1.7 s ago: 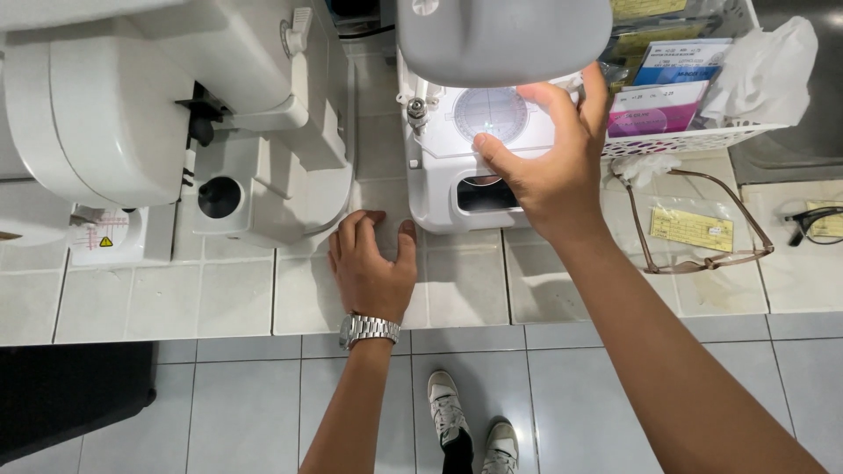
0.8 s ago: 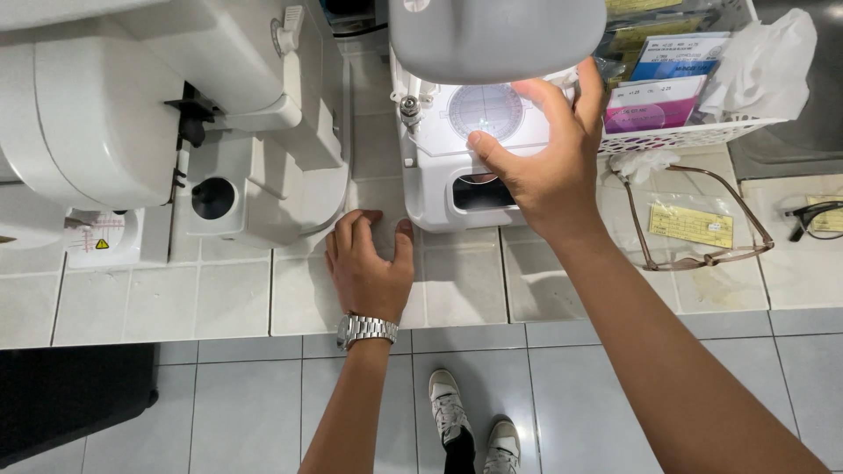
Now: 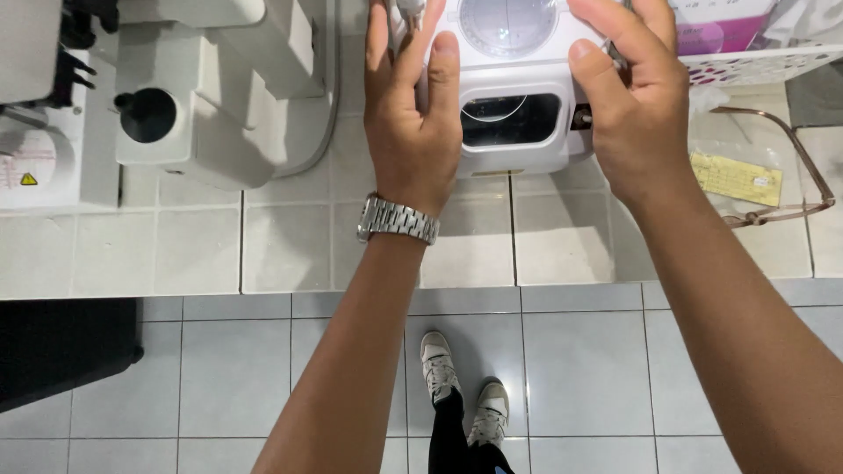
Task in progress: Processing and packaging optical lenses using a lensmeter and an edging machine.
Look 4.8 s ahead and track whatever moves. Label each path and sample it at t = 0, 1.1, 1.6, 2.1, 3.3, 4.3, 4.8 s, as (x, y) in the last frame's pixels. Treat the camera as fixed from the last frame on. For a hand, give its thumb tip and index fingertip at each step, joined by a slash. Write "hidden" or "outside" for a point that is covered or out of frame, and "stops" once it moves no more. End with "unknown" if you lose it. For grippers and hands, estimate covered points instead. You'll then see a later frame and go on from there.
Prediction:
clear round lens: (507, 21) (506, 23) (508, 18) (507, 15) (509, 12) outside outside
left hand: (443, 48)/(440, 6) (441, 48)/(461, 12) (441, 48)/(461, 10) (441, 47)/(461, 9) (441, 46)/(461, 9) (441, 43)/(459, 6) (441, 37)/(461, 2)

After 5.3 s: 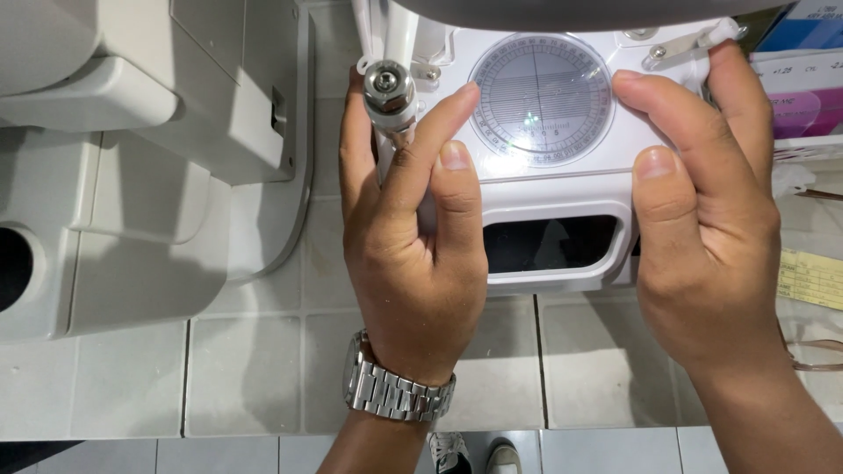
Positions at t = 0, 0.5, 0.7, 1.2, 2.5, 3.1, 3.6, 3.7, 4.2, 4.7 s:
clear round lens: (543, 100) (541, 99) (541, 97) (541, 97) (543, 100) (531, 116) (531, 116) (531, 116) (531, 116) hidden
brown eyeglass frame: (817, 353) (817, 353) (817, 353) (817, 353) (817, 353) (817, 353) (817, 353) (817, 353) (817, 353) (813, 310)
left hand: (442, 156)/(466, 98) (444, 156)/(466, 98) (446, 153)/(470, 95) (446, 155)/(470, 95) (444, 157)/(469, 97) outside outside/(560, 469) (567, 442)/(527, 414) (737, 307)/(700, 251) (688, 314)/(644, 279)
right hand: (657, 158)/(626, 94) (658, 157)/(625, 95) (658, 156)/(624, 93) (662, 157)/(624, 92) (659, 159)/(622, 89) outside outside outside outside outside

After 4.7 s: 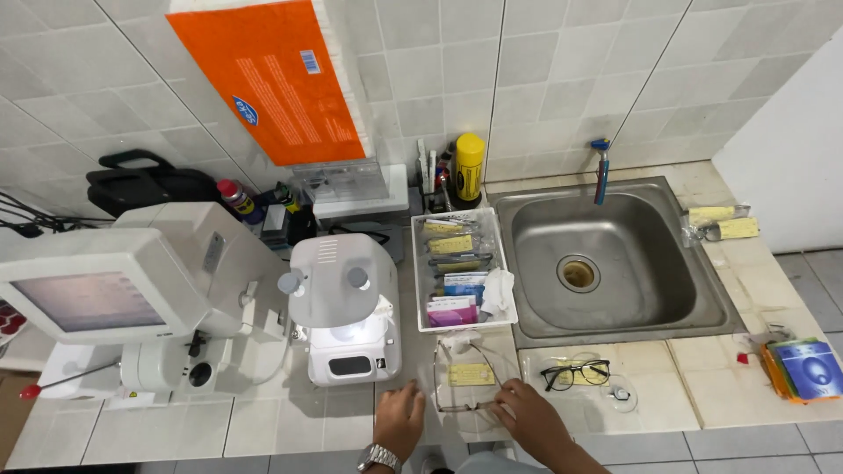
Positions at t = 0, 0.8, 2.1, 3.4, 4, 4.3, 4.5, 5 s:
purple lens envelope: (452, 311) (452, 311) (452, 311) (458, 309) (448, 386) (441, 439) (442, 425) (423, 408)
purple lens envelope: hidden hidden hidden hidden (455, 313) (459, 313) (467, 313) (488, 300)
left hand: (422, 395)/(418, 382) (452, 399)/(450, 383) (569, 396)/(553, 357) (444, 314)/(444, 309) unknown
right hand: (493, 408)/(495, 404) (480, 387)/(472, 393) (614, 409)/(619, 378) (608, 415)/(604, 399) (474, 310)/(465, 296) (475, 309)/(469, 299) (486, 306)/(476, 299) (506, 296)/(501, 288)

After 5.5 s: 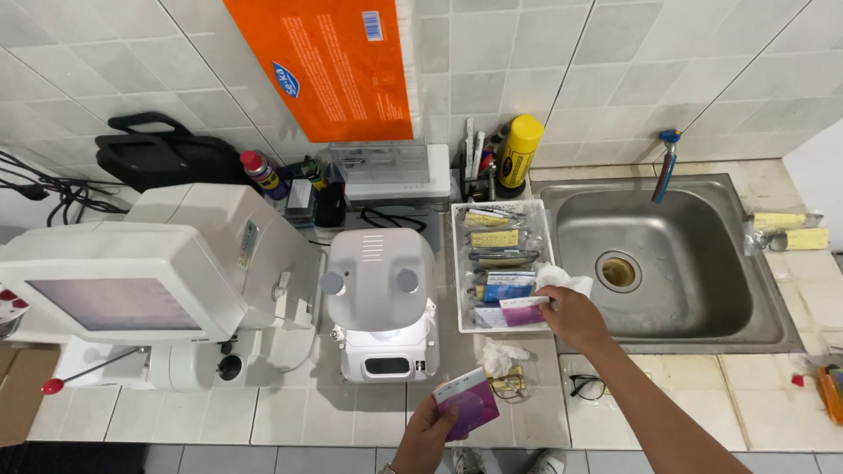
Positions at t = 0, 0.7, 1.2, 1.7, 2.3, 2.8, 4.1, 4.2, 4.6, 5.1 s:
purple lens envelope: (466, 402) (461, 397) (467, 391) (464, 396) (458, 395) (464, 399) (492, 469) (500, 473) (436, 463) (308, 401)
purple lens envelope: (524, 311) (524, 310) (531, 308) (540, 302) (526, 315) stops
clear round lens: hidden hidden hidden hidden hidden hidden hidden hidden (510, 422) (441, 411)
left hand: (456, 406)/(456, 383) (450, 402)/(451, 379) (455, 395)/(462, 380) (449, 404)/(458, 386) (443, 401)/(443, 376) (447, 399)/(453, 370) outside/(473, 430) outside/(473, 433) outside/(427, 449) (307, 396)/(285, 383)
right hand: (542, 303)/(535, 298) (542, 307)/(539, 301) (551, 307)/(547, 298) (563, 302)/(557, 300) (548, 310)/(544, 299) (518, 339)/(511, 326) (519, 450)/(503, 457) (517, 458)/(497, 461) (505, 429)/(499, 435) (449, 401)/(442, 406)

